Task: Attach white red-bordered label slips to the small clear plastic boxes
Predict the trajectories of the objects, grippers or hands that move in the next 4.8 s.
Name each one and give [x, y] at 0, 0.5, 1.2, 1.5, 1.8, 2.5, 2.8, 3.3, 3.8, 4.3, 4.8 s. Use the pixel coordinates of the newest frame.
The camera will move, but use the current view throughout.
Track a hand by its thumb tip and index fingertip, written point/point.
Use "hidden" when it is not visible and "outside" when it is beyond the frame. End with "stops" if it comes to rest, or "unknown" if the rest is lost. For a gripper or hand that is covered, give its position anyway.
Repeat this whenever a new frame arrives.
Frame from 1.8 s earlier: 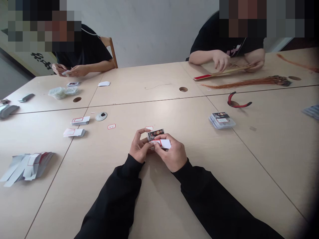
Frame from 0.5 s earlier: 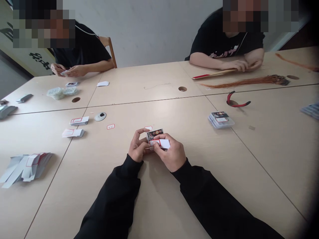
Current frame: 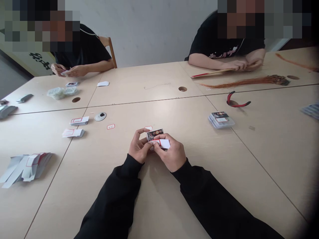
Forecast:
white label backing strip: [161, 143] [163, 143] [149, 147] [159, 139] [175, 119] stops
right hand: [155, 142]/[155, 140] [155, 141]/[154, 140] [159, 142]/[156, 136] [170, 135]/[169, 129] [183, 127]/[189, 117] [158, 140]/[159, 143] stops

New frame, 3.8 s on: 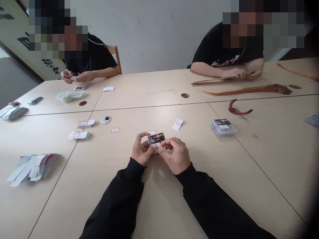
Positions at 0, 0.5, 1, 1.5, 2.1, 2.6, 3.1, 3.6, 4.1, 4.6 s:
left hand: [158, 145]/[149, 136] [159, 144]/[149, 136] [159, 145]/[149, 136] [155, 146]/[149, 136] [152, 146]/[149, 135] [151, 147]/[150, 136] [152, 149]/[151, 138] stops

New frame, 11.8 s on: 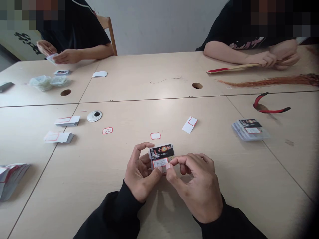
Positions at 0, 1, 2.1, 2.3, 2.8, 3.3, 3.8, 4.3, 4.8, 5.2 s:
left hand: [168, 165]/[153, 148] [168, 165]/[153, 148] [165, 166]/[152, 146] [166, 165]/[152, 146] [165, 166]/[153, 147] [164, 164]/[153, 147] [162, 161]/[153, 148] [165, 160]/[150, 150] [163, 158]/[149, 150] [156, 158]/[149, 149]
right hand: [172, 163]/[173, 167] [172, 163]/[173, 167] [173, 162]/[174, 161] [172, 162]/[172, 162] [171, 162]/[172, 166] [175, 161]/[177, 157] [180, 158]/[176, 152] [175, 161]/[173, 152] [175, 161]/[172, 153] [172, 165]/[167, 147]

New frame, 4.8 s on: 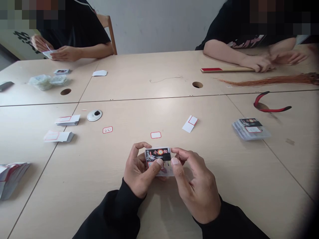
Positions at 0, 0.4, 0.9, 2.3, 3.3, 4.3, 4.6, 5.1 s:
clear plastic box with black printed card: [159, 161] [160, 161] [160, 160] [165, 161] [164, 161] [165, 163] [165, 163] [163, 161]
left hand: [163, 157]/[149, 149] [156, 157]/[149, 148] [154, 161]/[148, 147] [165, 168]/[154, 149] [159, 162]/[153, 148] [155, 160]/[156, 150] [154, 159]/[156, 149] [151, 156]/[152, 147]
right hand: [175, 160]/[172, 152] [172, 164]/[167, 146] [177, 162]/[174, 143] [172, 161]/[178, 143] [173, 160]/[177, 142] [169, 167]/[159, 154] [170, 166]/[160, 151] [177, 162]/[169, 148]

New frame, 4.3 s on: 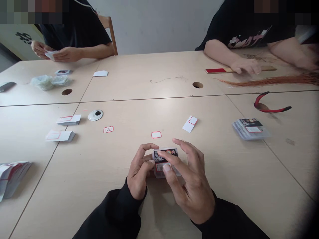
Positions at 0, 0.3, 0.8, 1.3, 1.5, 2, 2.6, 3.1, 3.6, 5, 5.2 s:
clear plastic box with black printed card: [166, 162] [166, 162] [164, 160] [163, 160] [162, 159] [160, 153] [160, 153] [159, 152] [158, 152] [161, 153] [161, 153]
white red-bordered label slip: [162, 167] [162, 166] [161, 164] [160, 164] [160, 163] [159, 158] stops
left hand: [155, 159]/[156, 149] [155, 159]/[156, 148] [152, 155]/[153, 146] [151, 154]/[152, 146] [154, 156]/[150, 146] [166, 161]/[151, 142] [166, 160]/[152, 142] [165, 159]/[150, 144] [165, 159]/[149, 144] [166, 160]/[152, 145] [166, 161]/[153, 145]
right hand: [170, 166]/[159, 153] [171, 165]/[161, 151] [178, 161]/[170, 147] [184, 158]/[176, 144] [182, 159]/[176, 148] [179, 159]/[174, 150] [177, 159]/[170, 150] [175, 159]/[170, 147] [174, 159]/[169, 149] stops

